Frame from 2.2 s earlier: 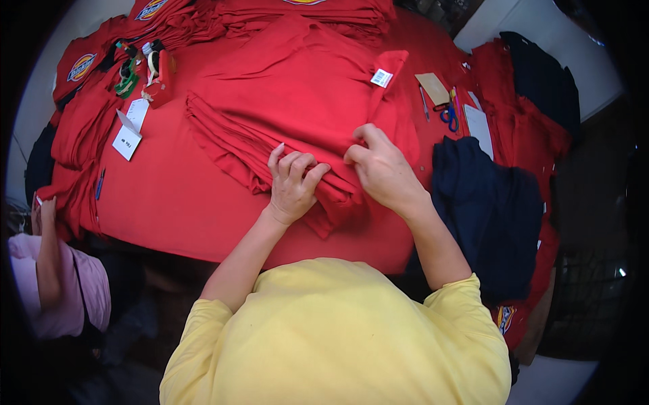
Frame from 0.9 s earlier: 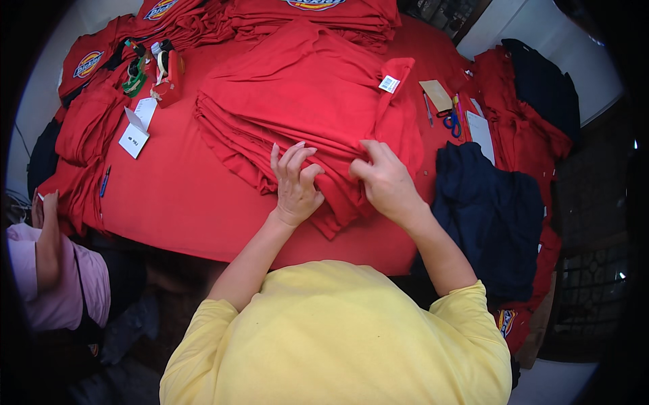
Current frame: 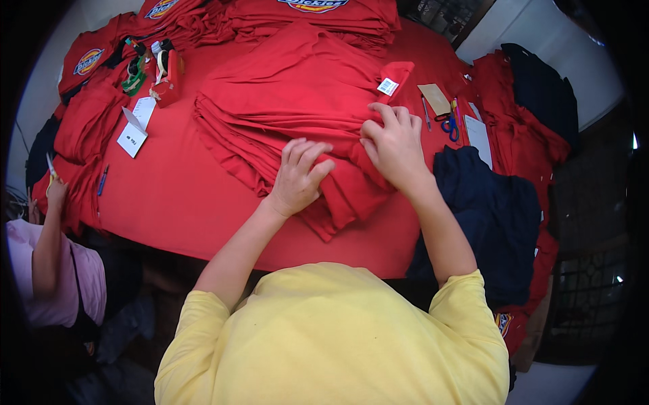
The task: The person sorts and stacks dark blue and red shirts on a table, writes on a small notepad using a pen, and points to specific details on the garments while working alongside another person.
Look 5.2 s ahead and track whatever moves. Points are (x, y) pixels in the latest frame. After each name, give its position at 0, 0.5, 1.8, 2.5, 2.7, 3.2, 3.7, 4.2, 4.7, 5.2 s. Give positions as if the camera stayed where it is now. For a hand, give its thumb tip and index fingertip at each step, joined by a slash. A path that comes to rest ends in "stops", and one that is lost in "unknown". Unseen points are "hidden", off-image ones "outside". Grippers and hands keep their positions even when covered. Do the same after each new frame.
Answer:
stack of red shirts with white tags: (304, 91) (302, 96) (300, 102) (295, 96) (315, 85) (276, 61) (268, 62) stops
loose stack of red shirts: hidden hidden hidden hidden (327, 145) (327, 145) (327, 145) (315, 152) (310, 148) (307, 148)
clear ballpoint pen: (426, 111) (426, 111) (426, 111) (426, 111) (426, 111) (427, 111) (304, 67) (162, 124) stops
left hand: (317, 172)/(333, 161) (311, 154)/(345, 135) (323, 179)/(320, 178) (328, 165)/(348, 118) (335, 96)/(341, 81) (219, 68)/(213, 84) (315, 89)/(312, 75) (159, 141)/(159, 133) (153, 136)/(149, 133) (298, 213)/(292, 212)
right hand: (369, 137)/(369, 130) (374, 160)/(371, 155) (351, 175)/(358, 163) (346, 185)/(352, 172) (348, 226)/(348, 219) (427, 136)/(431, 132) (330, 118)/(331, 109) (355, 193)/(366, 177) (377, 155)/(366, 148) (355, 180)/(353, 176)

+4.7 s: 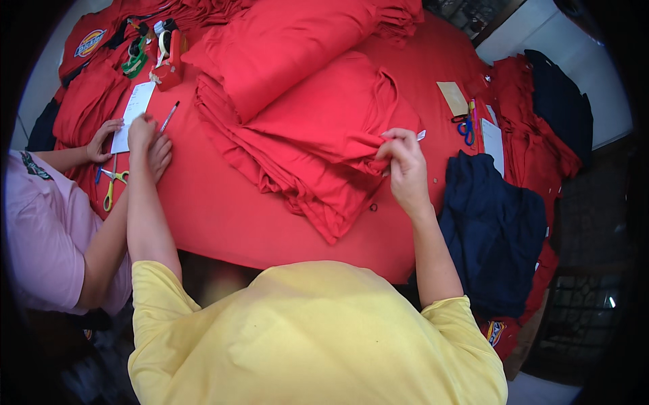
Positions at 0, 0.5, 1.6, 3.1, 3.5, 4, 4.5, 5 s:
loose stack of red shirts: (319, 147) (316, 146) (323, 141) (311, 126) (317, 130) (321, 135) (325, 134) (333, 119)
left hand: (153, 123)/(149, 119) (302, 213)/(296, 210) (343, 129)/(352, 122) (287, 192)/(275, 182) (308, 201)/(303, 200) (338, 212)/(332, 197) (315, 195)/(313, 178) (304, 114)/(300, 107)
right hand: (391, 158)/(380, 151) (366, 184)/(363, 179) (343, 193)/(344, 190) (370, 132)/(367, 126) (372, 154)/(367, 156) (395, 87)/(383, 88) (394, 98)/(382, 99) (395, 84)/(383, 84)

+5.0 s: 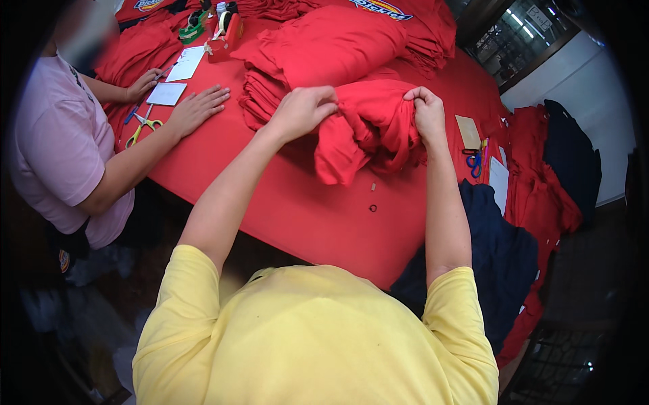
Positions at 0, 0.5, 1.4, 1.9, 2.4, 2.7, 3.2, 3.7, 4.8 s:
stack of red shirts with white tags: (324, 46) (324, 46) (324, 46) (318, 45) (361, 52) (433, 85) (457, 105) (378, 123) (390, 79)
loose stack of red shirts: (355, 122) (357, 127) (356, 136) (356, 130) (324, 164) (318, 98) (233, 132) (254, 137) (226, 137)
left hand: (332, 107)/(330, 101) (334, 143)/(327, 138) (314, 153)/(290, 125) (315, 162)/(294, 126) (287, 100)/(278, 106) (289, 84)/(282, 73) (181, 64)/(196, 39) (231, 60)/(227, 52) (304, 171)/(302, 148)
right hand: (414, 103)/(405, 100) (344, 148)/(346, 101) (348, 96)/(349, 105) (333, 69)/(328, 73) (459, 72)/(444, 65) (526, 125)/(504, 107) (539, 145)/(518, 122) (426, 147)/(420, 148) (453, 84)/(435, 75)

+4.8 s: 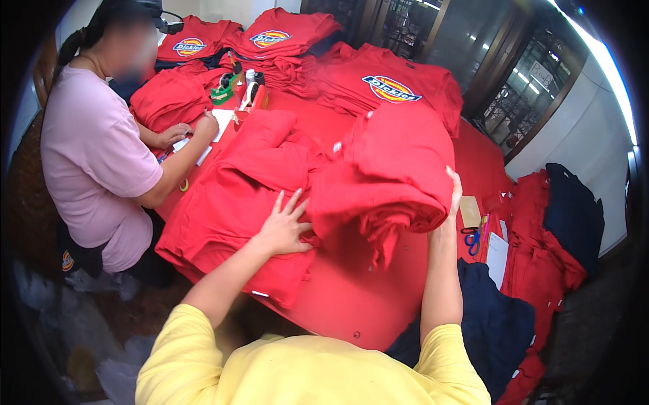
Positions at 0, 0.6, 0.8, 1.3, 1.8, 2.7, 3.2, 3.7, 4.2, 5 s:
stack of red shirts with white tags: (385, 177) (388, 213) (403, 204) (404, 207) (396, 206) (399, 204) (402, 206) (399, 206) (400, 206) (394, 205)
left hand: (309, 248)/(310, 227) (323, 237)/(324, 226) (341, 221)/(341, 208) (346, 200)/(337, 182) (339, 206)/(336, 193) (333, 208)/(333, 196) (333, 204)/(335, 192) (329, 205)/(332, 192) (331, 204)/(335, 192) (338, 206)/(336, 194)
right hand: (449, 172)/(434, 163) (428, 231)/(424, 223) (439, 228)/(442, 213) (440, 223)/(446, 219) (431, 229)/(435, 216) (430, 224)/(434, 214) (429, 224)/(435, 212) (430, 224)/(434, 213) (431, 224)/(434, 214) (478, 241)/(481, 245)

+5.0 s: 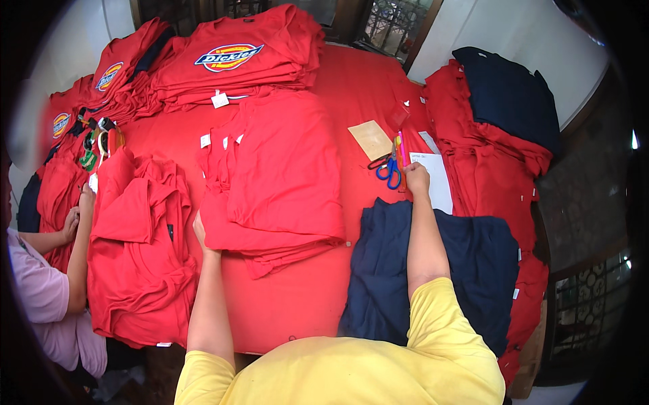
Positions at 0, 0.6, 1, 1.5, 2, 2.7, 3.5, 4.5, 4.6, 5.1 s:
stack of red shirts with white tags: (274, 177) (270, 178) (277, 181) (281, 194) (270, 204) (268, 193) (270, 201) (263, 217) (262, 215) (271, 213)
left hand: (218, 209)/(213, 197) (207, 195)/(213, 187) (232, 212)/(219, 195) (254, 252)/(246, 244) (255, 248)/(245, 241) (254, 248)/(245, 241) (284, 163)/(274, 163) (270, 181)/(258, 161) (266, 189)/(263, 165) (264, 192)/(251, 164)
right hand: (402, 166)/(407, 169) (393, 165)/(400, 162) (395, 165)/(403, 160) (291, 118)/(287, 114) (234, 88)/(235, 86) (271, 121)/(273, 121) (289, 174)/(283, 160) (280, 165)/(269, 156) (242, 140)/(237, 135) (185, 158)/(172, 182)

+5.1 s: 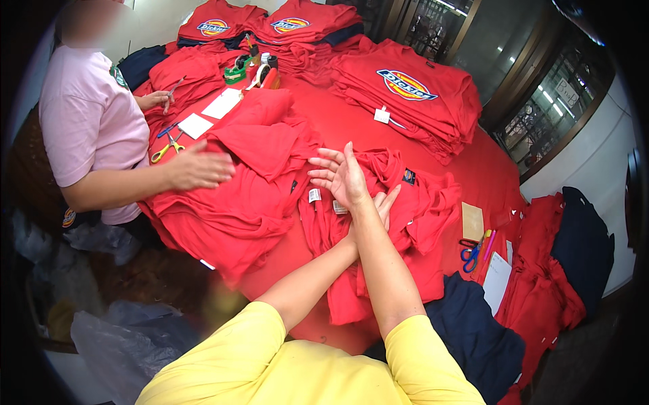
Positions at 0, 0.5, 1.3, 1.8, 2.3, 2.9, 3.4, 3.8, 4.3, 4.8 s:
right hand: (352, 143)/(321, 151) (338, 147)/(305, 155) (366, 137)/(366, 134) (451, 225)/(445, 228) (451, 221)/(437, 235) stops

